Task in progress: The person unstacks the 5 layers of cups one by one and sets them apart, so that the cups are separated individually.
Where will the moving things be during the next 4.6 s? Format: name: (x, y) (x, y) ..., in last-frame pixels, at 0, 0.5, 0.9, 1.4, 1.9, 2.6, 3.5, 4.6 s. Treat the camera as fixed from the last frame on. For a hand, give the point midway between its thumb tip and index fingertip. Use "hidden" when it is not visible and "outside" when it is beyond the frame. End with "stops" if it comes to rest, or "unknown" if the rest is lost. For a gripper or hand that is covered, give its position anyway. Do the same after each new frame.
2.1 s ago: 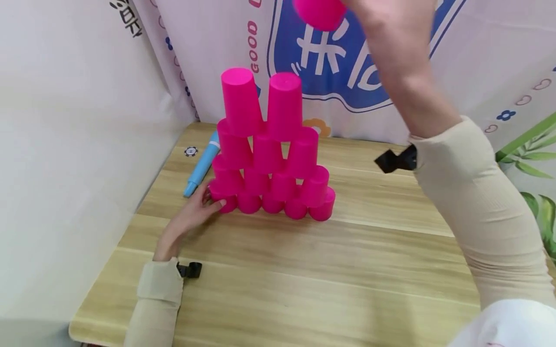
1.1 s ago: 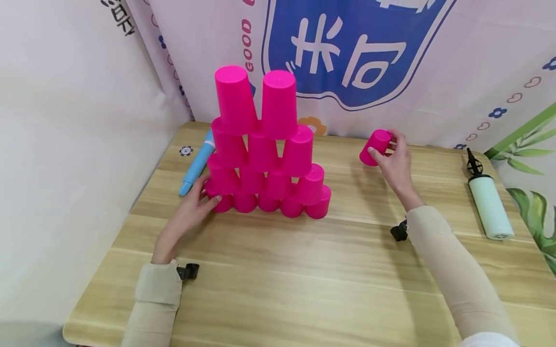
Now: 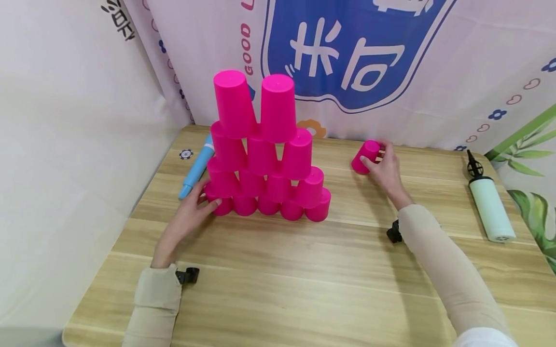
pink plastic cup: (278, 108) (278, 108) (278, 108) (278, 108) (278, 108) (325, 96) (413, 134) (389, 160)
right hand: (362, 149) (360, 150) (356, 106) (277, 87) (272, 95) (326, 87) (410, 125) (387, 153)

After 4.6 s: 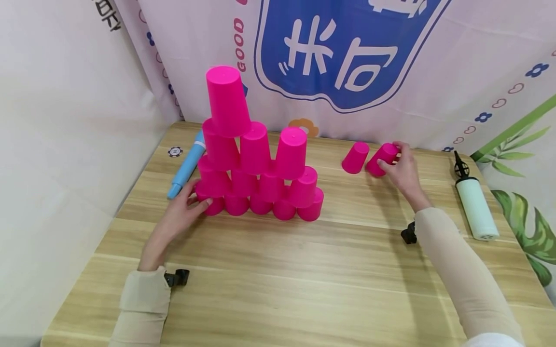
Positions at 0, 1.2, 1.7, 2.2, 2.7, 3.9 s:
pink plastic cup: (228, 100) (228, 100) (228, 100) (226, 99) (228, 103) (380, 110)
right hand: (379, 153) (386, 116) (262, 89) (216, 90) (221, 92) (373, 103)

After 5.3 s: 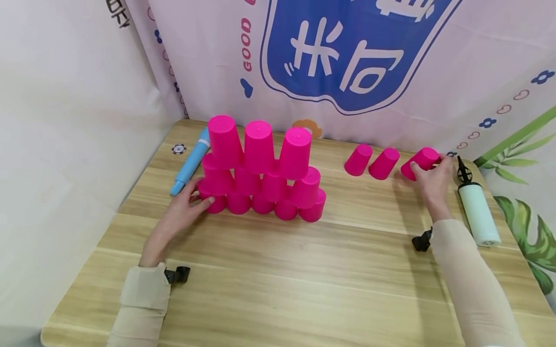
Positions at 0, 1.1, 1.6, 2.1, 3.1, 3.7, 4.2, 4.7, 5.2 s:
pink plastic cup: (420, 163) (409, 170) (413, 165) stops
pink plastic cup: (295, 153) (295, 153) (295, 153) (295, 153) (294, 152) (351, 156) (392, 173) (409, 184) (406, 179)
right hand: (418, 158) (407, 164) (417, 147) (343, 140) (289, 150) (349, 152) (389, 168) (408, 176) (406, 173)

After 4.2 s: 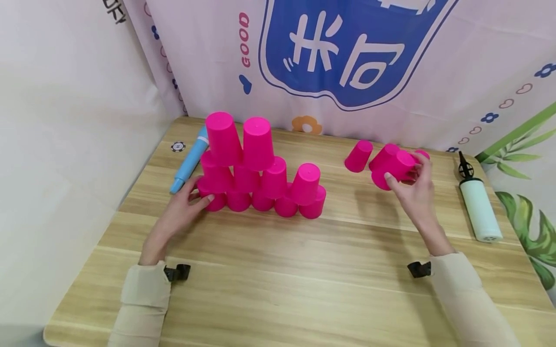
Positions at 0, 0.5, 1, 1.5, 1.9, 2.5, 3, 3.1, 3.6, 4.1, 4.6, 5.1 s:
pink plastic cup: (393, 170) (410, 180) (408, 175) (407, 175) (406, 168) stops
pink plastic cup: (258, 144) (258, 144) (258, 144) (258, 144) (258, 144) (258, 144) (257, 144) (257, 144) (267, 137) (358, 133) (387, 172) (414, 188)
right hand: (390, 164) (409, 172) (407, 169) (409, 165) (391, 145) (284, 131) (248, 130) (248, 131) (262, 125) (356, 125) (385, 161) (413, 176)

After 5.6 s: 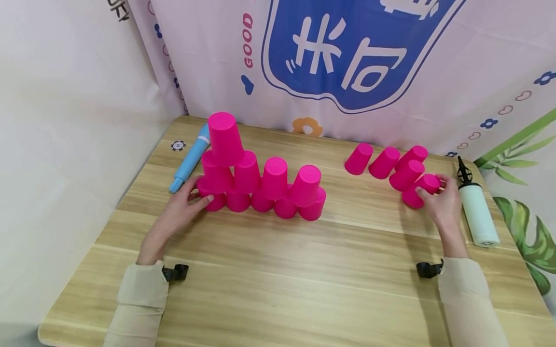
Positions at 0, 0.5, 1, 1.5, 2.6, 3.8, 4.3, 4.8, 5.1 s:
pink plastic cup: (226, 138) (226, 138) (226, 138) (226, 138) (226, 138) (225, 138) (257, 124) (372, 140) (384, 161)
right hand: (421, 180) (424, 177) (424, 177) (425, 163) (240, 127) (217, 130) (252, 118) (370, 135) (383, 156)

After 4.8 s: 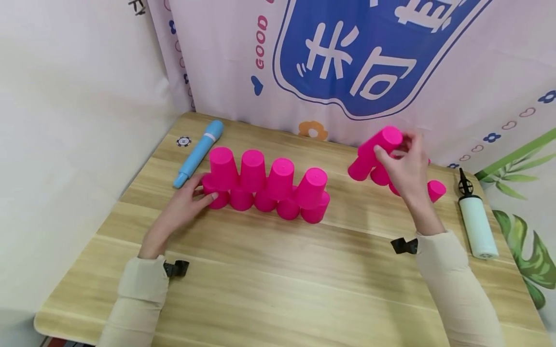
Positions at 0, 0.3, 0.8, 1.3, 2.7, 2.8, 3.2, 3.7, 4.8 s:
pink plastic cup: (380, 147) (389, 168) (384, 179) (382, 182) (386, 180) stops
pink plastic cup: (311, 188) (311, 188) (311, 188) (311, 188) (311, 188) (311, 188) (311, 188) (312, 189) (369, 183)
right hand: (378, 141) (389, 162) (384, 172) (382, 175) (354, 161) (345, 165) (311, 176) (306, 180) (368, 174)

